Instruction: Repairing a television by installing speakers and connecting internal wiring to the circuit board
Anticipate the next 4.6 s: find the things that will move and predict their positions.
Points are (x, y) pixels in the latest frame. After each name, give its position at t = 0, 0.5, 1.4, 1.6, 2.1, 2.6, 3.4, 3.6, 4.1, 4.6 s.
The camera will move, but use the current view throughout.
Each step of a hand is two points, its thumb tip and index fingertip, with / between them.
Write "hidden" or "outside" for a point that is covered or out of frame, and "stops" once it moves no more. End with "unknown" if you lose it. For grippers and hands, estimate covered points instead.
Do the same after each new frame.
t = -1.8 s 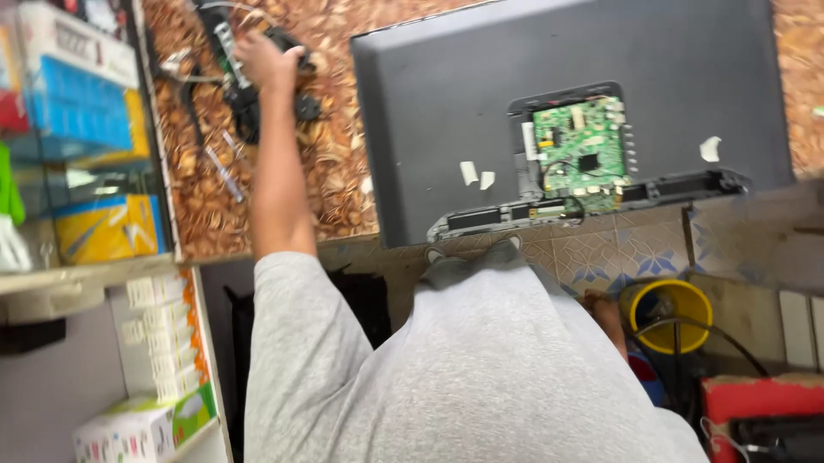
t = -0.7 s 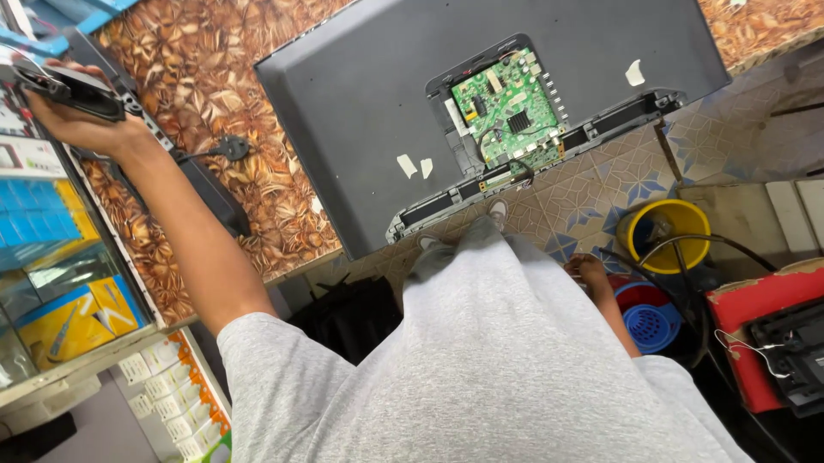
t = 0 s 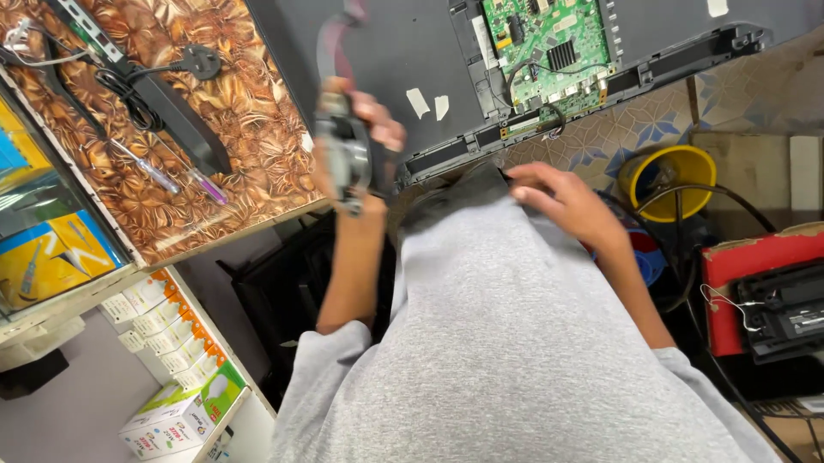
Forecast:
black oval speaker with white wire: (342, 157) (434, 215) (494, 162) (462, 157) (386, 169) (353, 162) (375, 159) (374, 159) (353, 161) (331, 168)
black oval speaker with red wire: (373, 165) (456, 217) (593, 134) (667, 116) (717, 181) (769, 90) (695, 70) (699, 69) (715, 71) (723, 81)
speaker cable with white connector: (345, 26) (442, 66) (632, 1) (654, 9) (632, 71) (716, 188) (564, 132) (564, 130) (564, 132) (588, 86)
left hand: (324, 143)/(329, 90) (425, 177)/(453, 145) (490, 156)/(469, 114) (448, 153)/(437, 136) (382, 184)/(357, 153) (360, 193)/(321, 152) (377, 183)/(341, 136) (376, 183)/(340, 137) (361, 184)/(325, 144) (331, 191)/(306, 154)
right hand: (520, 195)/(515, 187) (459, 219)/(448, 160) (591, 152)/(574, 127) (672, 134)/(623, 112) (738, 195)/(687, 170) (727, 117)/(792, 27) (685, 81)/(705, 49) (683, 81)/(709, 45) (701, 90)/(726, 44) (736, 50)/(710, 58)

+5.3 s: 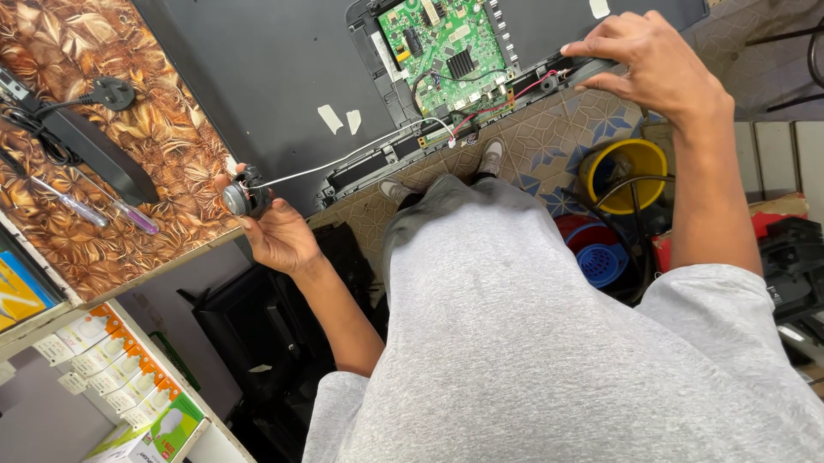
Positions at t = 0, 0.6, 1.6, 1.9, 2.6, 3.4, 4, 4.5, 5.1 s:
black oval speaker with white wire: (245, 195) (251, 194) (261, 188) (263, 181) (260, 176) (262, 173) (283, 175) (333, 189) (339, 196)
speaker cable with white connector: (456, 134) (457, 129) (464, 105) (468, 105) (462, 106) (466, 98) (478, 92) (471, 91) (447, 96)
left hand: (244, 218)/(219, 184) (249, 217)/(225, 182) (259, 208)/(238, 176) (262, 201)/(240, 170) (263, 195)/(241, 163) (266, 193)/(244, 160) (259, 200)/(266, 172) (300, 201)/(314, 190) (323, 217)/(322, 210)
right hand: (584, 94)/(566, 56) (586, 80)/(563, 57) (572, 69)/(552, 62) (591, 75)/(556, 53) (645, 73)/(642, 69) (641, 51)/(630, 43) (639, 45)/(624, 71) (369, 204)/(360, 173) (366, 183)/(349, 174)

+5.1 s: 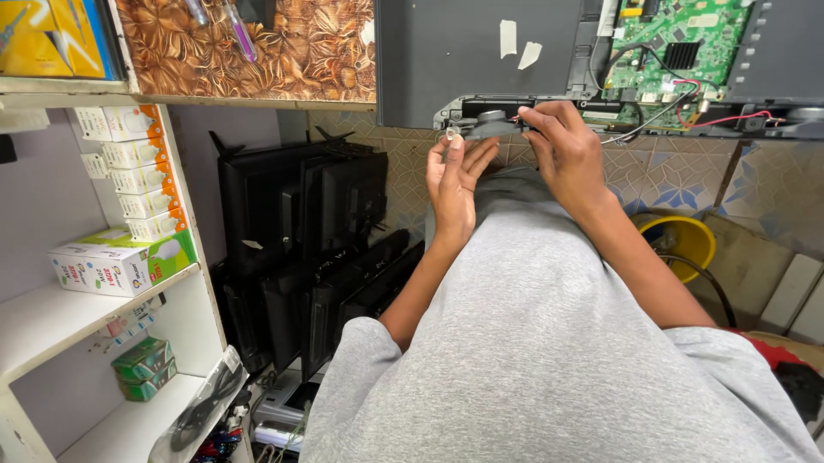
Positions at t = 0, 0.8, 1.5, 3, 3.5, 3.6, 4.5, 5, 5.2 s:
speaker cable with white connector: (685, 85) (686, 86) (684, 85) (670, 93) (666, 95) (667, 95) (710, 82) (657, 59) (647, 62)
left hand: (456, 140)/(453, 132) (449, 124)/(462, 130) (457, 119)/(468, 137) (455, 119)/(464, 139) (455, 120)/(463, 140) (454, 121)/(463, 141) (508, 131)/(521, 154) (571, 134)/(561, 144) (580, 119)/(569, 135)
right hand: (527, 130)/(518, 111) (529, 123)/(526, 104) (529, 129)/(526, 110) (546, 120)/(540, 112) (546, 123)/(545, 115) (547, 122)/(546, 114) (697, 76)/(697, 73) (664, 53)/(669, 57) (656, 55)/(663, 61)

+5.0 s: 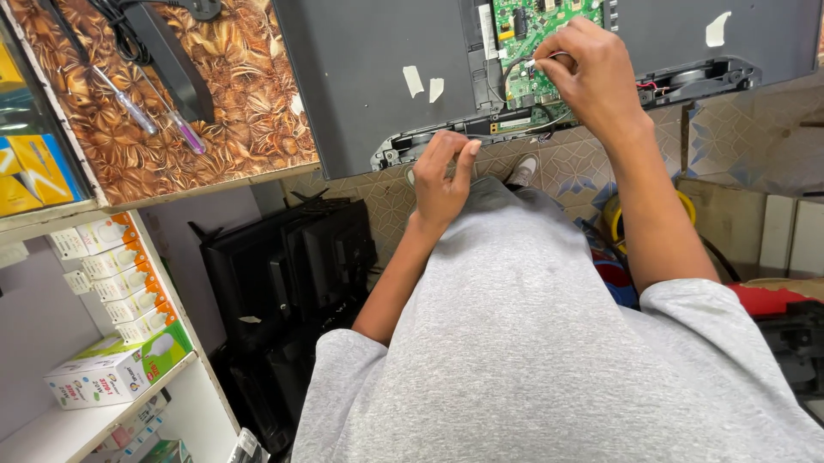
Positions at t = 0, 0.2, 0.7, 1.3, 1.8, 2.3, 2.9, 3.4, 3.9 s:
speaker cable with white connector: (536, 63) (530, 67) (521, 67) (510, 66) (508, 69) (512, 64) (520, 66) (528, 66) (544, 59)
left hand: (474, 143)/(473, 153) (476, 129)/(476, 144) (506, 82)/(498, 80) (498, 70)/(495, 77) (500, 70)/(496, 75) (499, 70)/(507, 64) (515, 69)/(504, 75) (518, 73)/(512, 76) (533, 65)/(526, 69)
right hand: (540, 57)/(543, 59) (535, 60)/(543, 63) (532, 65)/(538, 61) (525, 64)/(524, 63) (520, 59)/(523, 65) (519, 63)/(523, 58) (531, 57)/(525, 62) (544, 58)/(532, 54) (597, 58)/(566, 53)

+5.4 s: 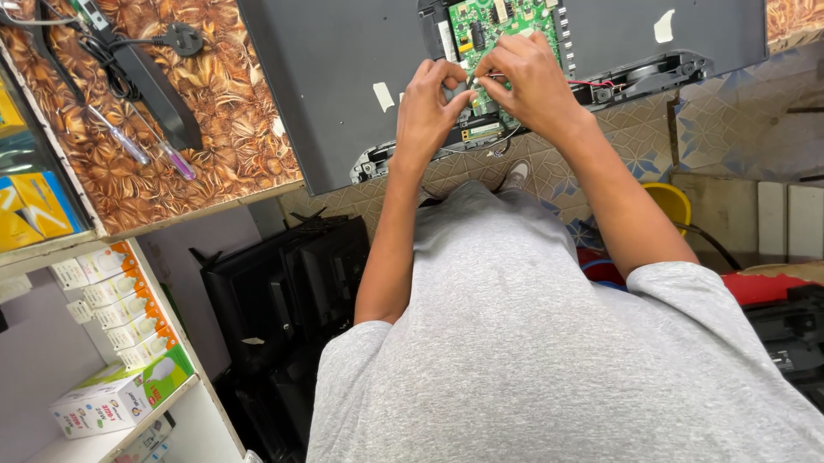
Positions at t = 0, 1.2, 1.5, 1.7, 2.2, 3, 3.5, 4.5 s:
black oval speaker with white wire: (385, 161) (385, 161) (385, 161) (385, 161) (402, 160) (407, 170) (423, 151) (495, 171)
black oval speaker with red wire: (646, 78) (646, 78) (646, 78) (646, 78) (646, 78) (649, 88) (676, 84) hidden
speaker cable with white connector: (478, 80) (470, 74) (487, 76) (486, 75) (580, 90) (546, 28) (592, 14) (499, 67)
left hand: (476, 91)/(465, 81) (466, 79)/(466, 77) (421, 100)/(427, 94) (377, 132)/(381, 129) (403, 171)/(393, 152) (401, 177)/(386, 170) (402, 140)/(414, 153) (495, 186)/(471, 184)
right hand: (480, 76)/(486, 75) (481, 76)/(480, 67) (479, 80)/(485, 76) (486, 76)/(485, 77) (570, 67)/(563, 66) (661, 85)/(663, 73) (696, 84)/(698, 64) (502, 226)/(491, 192)

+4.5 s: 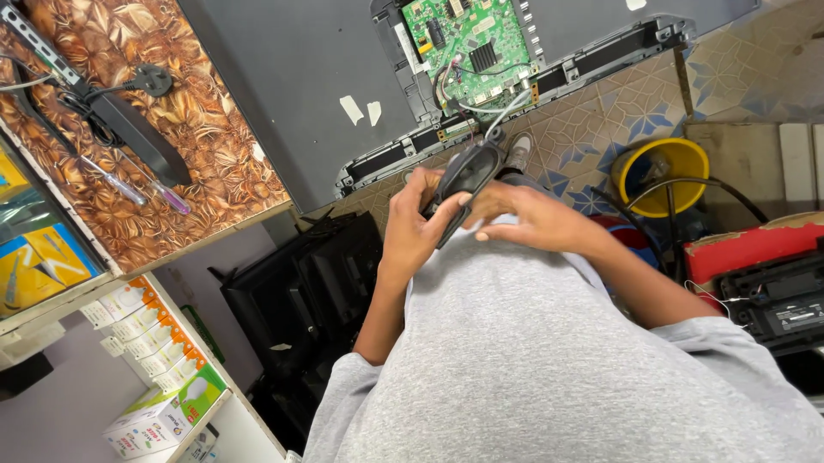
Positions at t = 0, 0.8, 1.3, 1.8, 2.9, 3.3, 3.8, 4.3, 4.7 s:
black oval speaker with white wire: (466, 180) (612, 83) (616, 56) (615, 61) (640, 71) (651, 75) (622, 67) (626, 61) (629, 62)
black oval speaker with red wire: hidden (446, 243) (431, 238) (405, 236) (311, 175) (255, 136) (301, 157) (319, 160) (303, 160)
speaker cable with white connector: (453, 75) (464, 111) (532, 170) (526, 166) (447, 69) (414, 48) (424, 71) (427, 75) (428, 77)
left hand: (467, 196)/(442, 197) (470, 231)/(456, 182) (457, 259)/(459, 217) (429, 259)/(434, 216) (311, 160)/(283, 121) (236, 121)/(190, 84) (306, 142)/(268, 111) (319, 144)/(285, 116) (302, 146)/(268, 120)
right hand: (480, 234)/(465, 200) (625, 101)/(607, 66) (644, 53)/(634, 25) (646, 62)/(627, 40) unknown

